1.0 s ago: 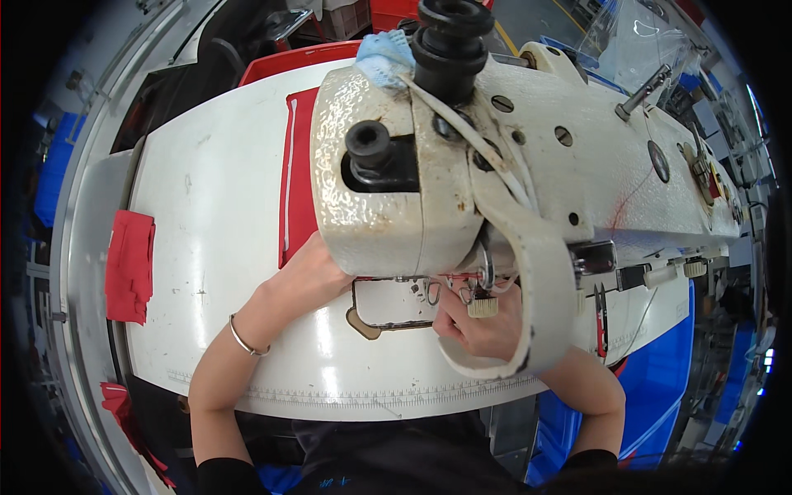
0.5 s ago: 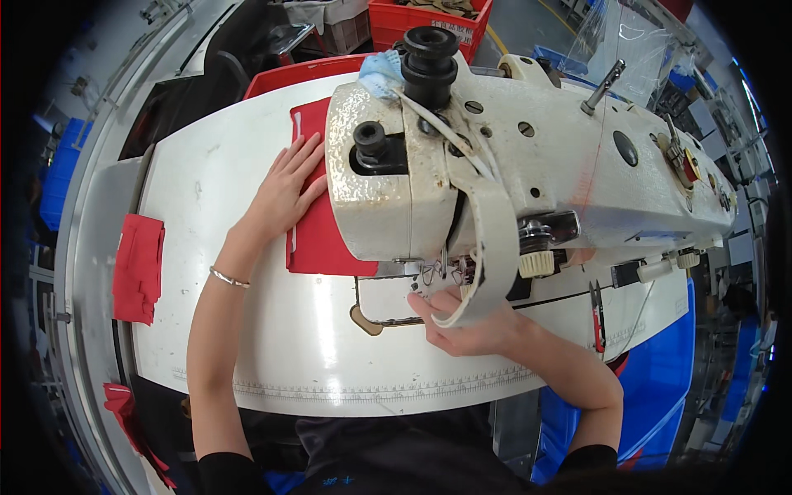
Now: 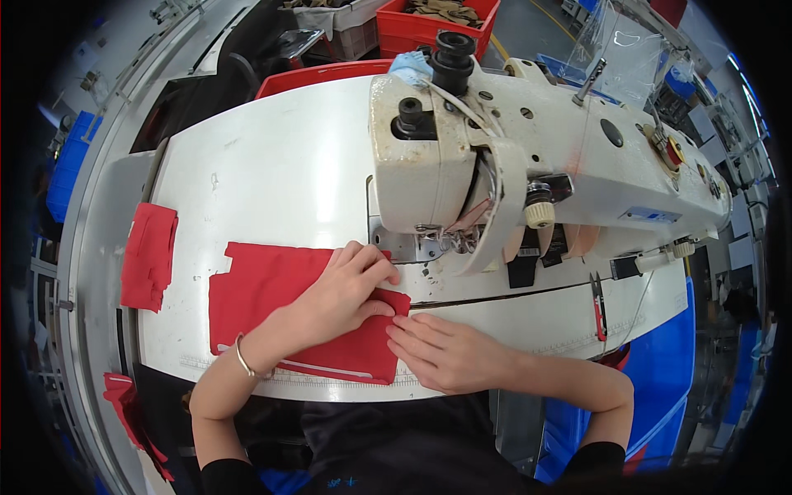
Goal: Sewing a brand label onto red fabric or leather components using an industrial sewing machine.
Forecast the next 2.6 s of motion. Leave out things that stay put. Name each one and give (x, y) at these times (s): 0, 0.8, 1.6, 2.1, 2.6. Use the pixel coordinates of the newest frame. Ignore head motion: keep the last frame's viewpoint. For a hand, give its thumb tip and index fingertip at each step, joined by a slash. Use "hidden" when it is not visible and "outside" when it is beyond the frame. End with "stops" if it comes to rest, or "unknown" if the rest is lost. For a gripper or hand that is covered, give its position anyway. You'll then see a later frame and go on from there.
red fabric panel with white stripe: (303, 309) (322, 300) (322, 301) (321, 297) (322, 278)
left hand: (387, 305)/(381, 293) (403, 284)/(398, 251) (403, 282)/(396, 257) (402, 282)/(398, 263) (391, 289)/(402, 272)
right hand: (418, 369)/(400, 342) (436, 322)/(426, 311) (437, 335)/(428, 319) (438, 336)/(425, 309) (440, 327)/(433, 310)

